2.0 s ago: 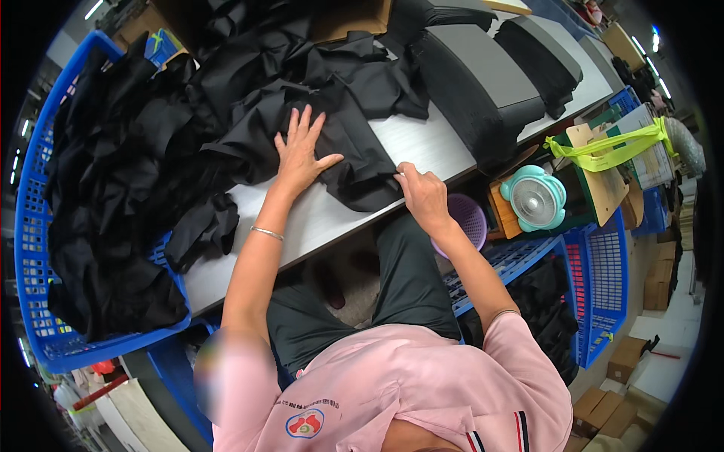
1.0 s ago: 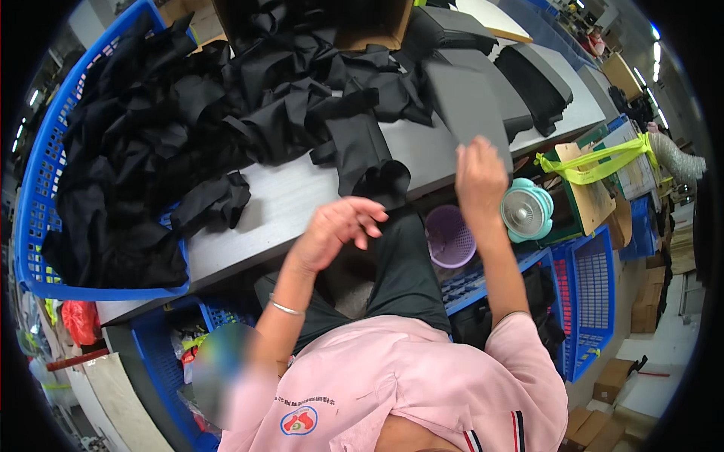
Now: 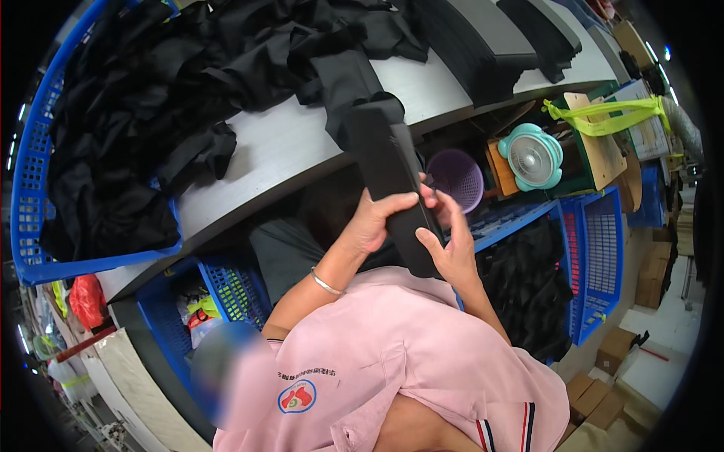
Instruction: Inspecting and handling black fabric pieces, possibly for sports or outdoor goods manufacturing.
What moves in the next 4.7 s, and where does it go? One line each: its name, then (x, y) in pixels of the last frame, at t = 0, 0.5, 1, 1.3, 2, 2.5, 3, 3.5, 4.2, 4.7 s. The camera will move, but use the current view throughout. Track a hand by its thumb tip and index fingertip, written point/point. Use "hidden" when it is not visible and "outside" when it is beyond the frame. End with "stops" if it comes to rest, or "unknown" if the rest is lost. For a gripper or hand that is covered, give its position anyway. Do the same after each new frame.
black fabric pouch: (348, 86) (348, 80) (371, 105) (383, 112) (378, 114) (373, 123) (389, 115) (375, 111) (383, 99) (339, 170)
gray foam insert sheet: (396, 186) (394, 188) hidden hidden hidden hidden hidden hidden hidden (330, 126)
left hand: (416, 199)/(422, 178) (336, 153)/(344, 123) (400, 197)/(440, 172) (366, 187)/(351, 141) (366, 179)/(370, 137) (374, 186)/(368, 145) (344, 187)/(342, 150) (355, 184)/(364, 184) (371, 175)/(378, 184) (347, 182)/(328, 157)
right hand: (426, 222)/(434, 200) (417, 210)/(408, 188) (390, 180)/(397, 179) (397, 152)/(395, 138) (407, 135)/(395, 125) (407, 140)/(390, 131) (388, 151)/(392, 137) (354, 182)/(353, 161) (362, 161)/(363, 148) (353, 248)/(353, 238)

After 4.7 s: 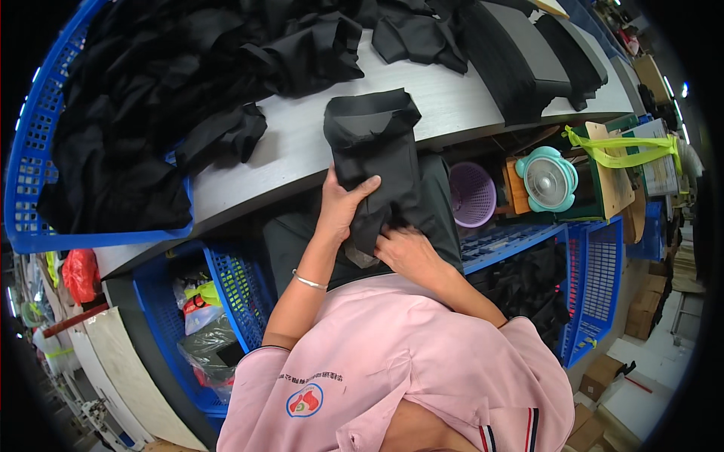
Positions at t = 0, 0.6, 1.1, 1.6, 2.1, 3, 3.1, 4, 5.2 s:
black fabric pouch: (377, 169) (399, 226) (399, 238) (392, 245) (362, 196) (388, 142) (390, 142) (410, 145) (412, 198)
gray foam insert sheet: (366, 123) (411, 166) (410, 153) (410, 179) (353, 129) (368, 99) (370, 101) hidden (419, 149)
left hand: (377, 182)/(358, 155) (365, 202)/(355, 177) (360, 221)/(366, 214) (373, 250)/(368, 221) (339, 202)/(329, 181) (380, 166)/(377, 155) (381, 163)/(379, 154) (420, 140)/(434, 120) (387, 182)/(392, 178)
right hand: (373, 250)/(374, 240) (429, 227)/(417, 219) (424, 233)/(417, 228) (473, 261)/(521, 230) (556, 222)/(546, 233) (435, 182)/(439, 164) (444, 173)/(447, 160) (436, 185)/(434, 179) (443, 199)/(436, 202)

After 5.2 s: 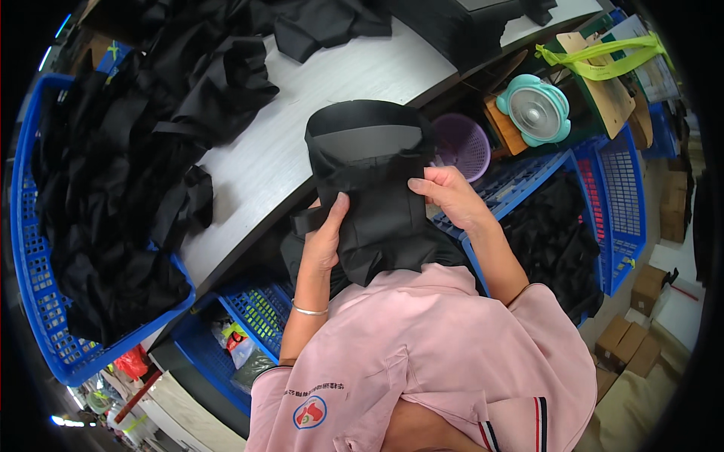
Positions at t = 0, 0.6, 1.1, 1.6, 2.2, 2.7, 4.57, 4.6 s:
black fabric pouch: (377, 198) (378, 204) (501, 207) hidden hidden hidden hidden hidden
gray foam insert sheet: (366, 142) (357, 144) (520, 167) hidden hidden hidden hidden hidden
black fabric pouch: (326, 23) (326, 23) (326, 23) (326, 23) (326, 23) (323, 71) (340, 209) (343, 218)
left hand: (342, 194)/(351, 182) (351, 195)/(349, 179) (384, 198)/(386, 185) outside/(430, 311) outside (210, 329)/(250, 256) (319, 148)/(321, 146) (342, 156)/(340, 152)
right hand: (411, 188)/(405, 192) (394, 188)/(403, 185) (521, 206)/(521, 207) (565, 219)/(567, 213) (386, 29)/(387, 13) (357, 81)/(375, 81) (385, 178)/(391, 154) (380, 169)/(387, 142)

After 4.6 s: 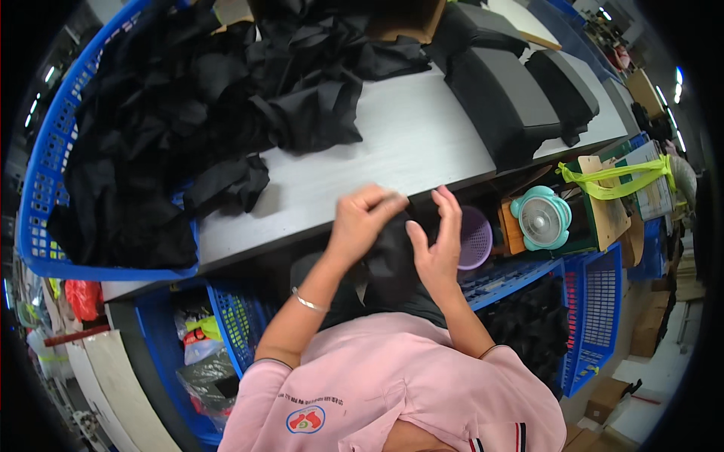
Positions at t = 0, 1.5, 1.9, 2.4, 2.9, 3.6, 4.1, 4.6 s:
black fabric pouch: (390, 249) (349, 267) (385, 255) (371, 250) (401, 149) (413, 142) (409, 138) (402, 133)
left hand: (400, 202)/(398, 199) (377, 239)/(383, 216) (389, 248)/(392, 226) (383, 225)/(398, 208) (380, 203)/(382, 187) (392, 161)/(405, 163) (401, 176)/(401, 161) (388, 172)/(369, 156)
right hand: (420, 225)/(434, 206) (402, 241)/(392, 241) (440, 187)/(428, 188) (415, 234)/(416, 219) (458, 121)/(455, 110) (424, 179)/(429, 166) (415, 170)/(411, 164) (432, 166)/(442, 160)

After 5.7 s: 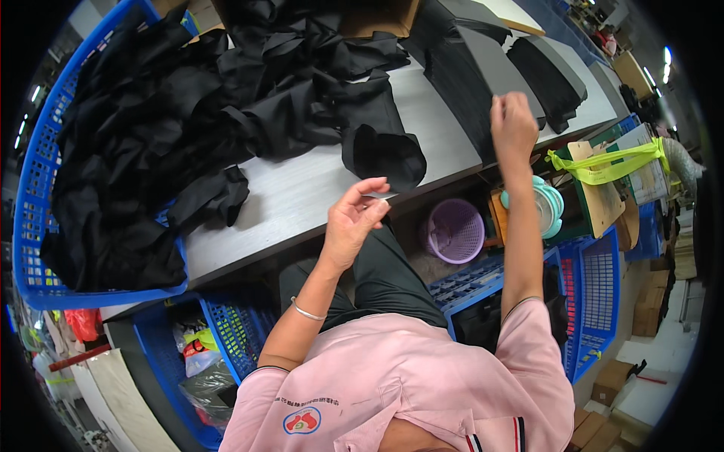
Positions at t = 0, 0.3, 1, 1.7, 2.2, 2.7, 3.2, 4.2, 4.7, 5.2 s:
black fabric pouch: (377, 130) (377, 130) (377, 130) (381, 124) (404, 144) (399, 173) (418, 177) (403, 187) (399, 171) (392, 174)
gray foam insert sheet: (498, 73) (368, 184) (385, 228) (402, 225) (404, 212) hidden hidden hidden hidden hidden
left hand: (385, 203)/(382, 179) (362, 219)/(393, 197) (395, 232)/(398, 220) (357, 174)/(361, 143) (381, 197)/(404, 166) (397, 252)/(427, 231) (398, 249)/(371, 196) (393, 253)/(387, 211) (374, 241)/(369, 208) (358, 235)/(362, 211)
right hand: (494, 98)/(500, 101) (383, 251)/(389, 246) (403, 274)/(408, 244) (413, 251)/(425, 216) (409, 236)/(413, 199) (393, 221)/(397, 215) (436, 190)/(425, 177) (424, 198)/(409, 190) (395, 212)/(403, 189) (391, 222)/(387, 214)

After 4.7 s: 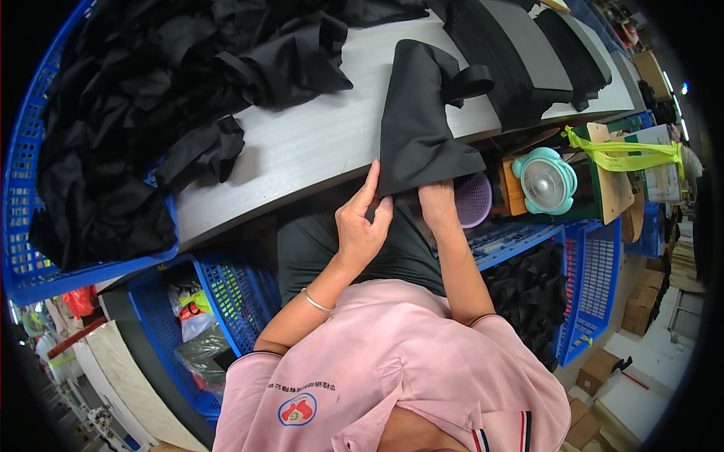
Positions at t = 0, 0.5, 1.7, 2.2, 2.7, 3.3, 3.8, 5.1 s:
black fabric pouch: (419, 124) (408, 127) (405, 134) (374, 198) (411, 235) (486, 301) hidden hidden
left hand: (382, 200)/(378, 164) (364, 193)/(369, 166) (368, 208)/(366, 205) (353, 201)/(353, 187) (362, 222)/(373, 208) (392, 231)/(395, 223) (391, 223)/(395, 212) (339, 99)/(343, 90)
right hand: (405, 170)/(416, 146) (401, 181)/(397, 171) (377, 202)/(381, 191) (424, 251)/(417, 247) (426, 218)/(414, 213) (496, 300)/(515, 311) (448, 281)/(459, 270) (381, 158)/(373, 136)

